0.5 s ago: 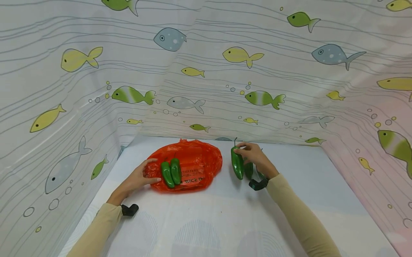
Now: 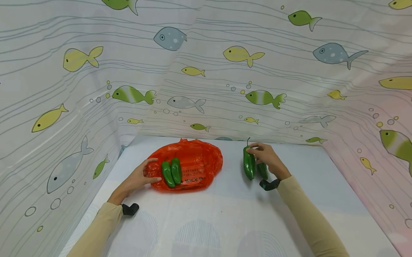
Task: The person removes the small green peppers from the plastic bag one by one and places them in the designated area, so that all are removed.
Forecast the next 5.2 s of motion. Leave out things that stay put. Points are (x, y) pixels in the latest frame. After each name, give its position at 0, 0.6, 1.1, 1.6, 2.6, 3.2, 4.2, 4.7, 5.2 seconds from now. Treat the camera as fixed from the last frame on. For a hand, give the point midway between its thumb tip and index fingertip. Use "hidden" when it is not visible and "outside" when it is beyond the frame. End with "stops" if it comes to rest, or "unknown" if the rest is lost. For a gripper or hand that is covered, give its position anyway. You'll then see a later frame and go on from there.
small green pepper: (249, 163) (262, 163) (270, 166) stops
right hand: (245, 149) (259, 150) (267, 152) (269, 154) (271, 157) (272, 154) (243, 150) (226, 150) (209, 154)

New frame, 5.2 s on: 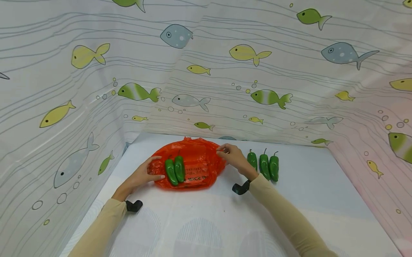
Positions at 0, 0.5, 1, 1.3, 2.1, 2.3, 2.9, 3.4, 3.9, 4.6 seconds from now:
small green pepper: (180, 169) (180, 169) (180, 169) (180, 169) (180, 170) (180, 170) (181, 173) (182, 175) (185, 174) (190, 175)
right hand: (213, 153) (199, 156) (186, 160) (181, 161) (176, 161) (175, 161) (175, 163) (175, 165) (177, 164) (182, 163)

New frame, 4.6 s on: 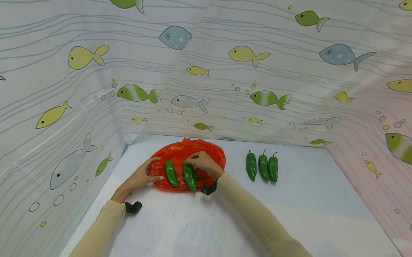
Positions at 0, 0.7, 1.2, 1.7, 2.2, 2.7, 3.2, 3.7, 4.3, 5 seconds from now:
small green pepper: (190, 176) (198, 174) (206, 171) (214, 168) (226, 166) (236, 166) (246, 165) (256, 166) (269, 168) (279, 169)
right hand: (181, 164) (189, 160) (196, 156) (207, 154) (219, 152) (230, 152) (241, 151) (252, 151) (265, 153) (276, 155)

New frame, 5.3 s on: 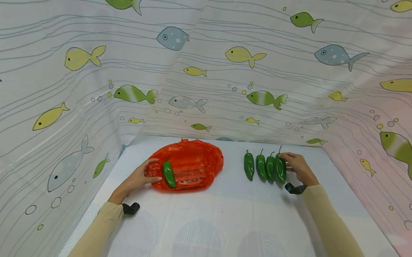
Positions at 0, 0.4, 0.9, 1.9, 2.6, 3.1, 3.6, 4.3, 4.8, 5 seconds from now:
right hand: (277, 155) (279, 157) (280, 158) (283, 153) (263, 148) (243, 146) (223, 148) (200, 153) (185, 158) (180, 161)

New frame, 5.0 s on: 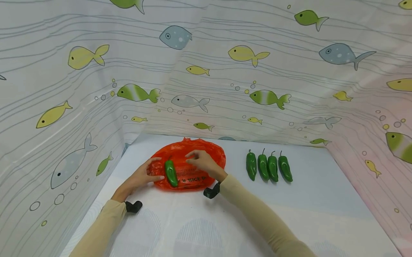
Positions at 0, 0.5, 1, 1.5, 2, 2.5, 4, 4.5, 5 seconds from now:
small green pepper: (171, 173) (171, 173) (171, 173) (171, 175) (172, 176) (175, 180) (181, 172) (186, 170) (194, 168)
right hand: (182, 160) (173, 164) (168, 165) (165, 165) (164, 166) (164, 170) (173, 159) (179, 157) (187, 154)

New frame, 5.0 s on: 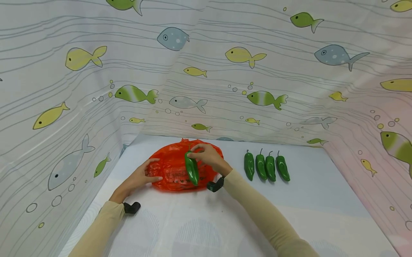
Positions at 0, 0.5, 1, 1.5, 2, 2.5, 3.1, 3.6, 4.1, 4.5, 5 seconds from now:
small green pepper: (192, 168) (201, 167) (211, 165) (217, 165) (226, 164) (237, 162) (250, 162) (261, 162) (271, 163) (280, 165) (288, 167)
right hand: (185, 154) (195, 153) (205, 152) (212, 151) (220, 150) (232, 148) (247, 147) (258, 148) (270, 148) (278, 150) (287, 154)

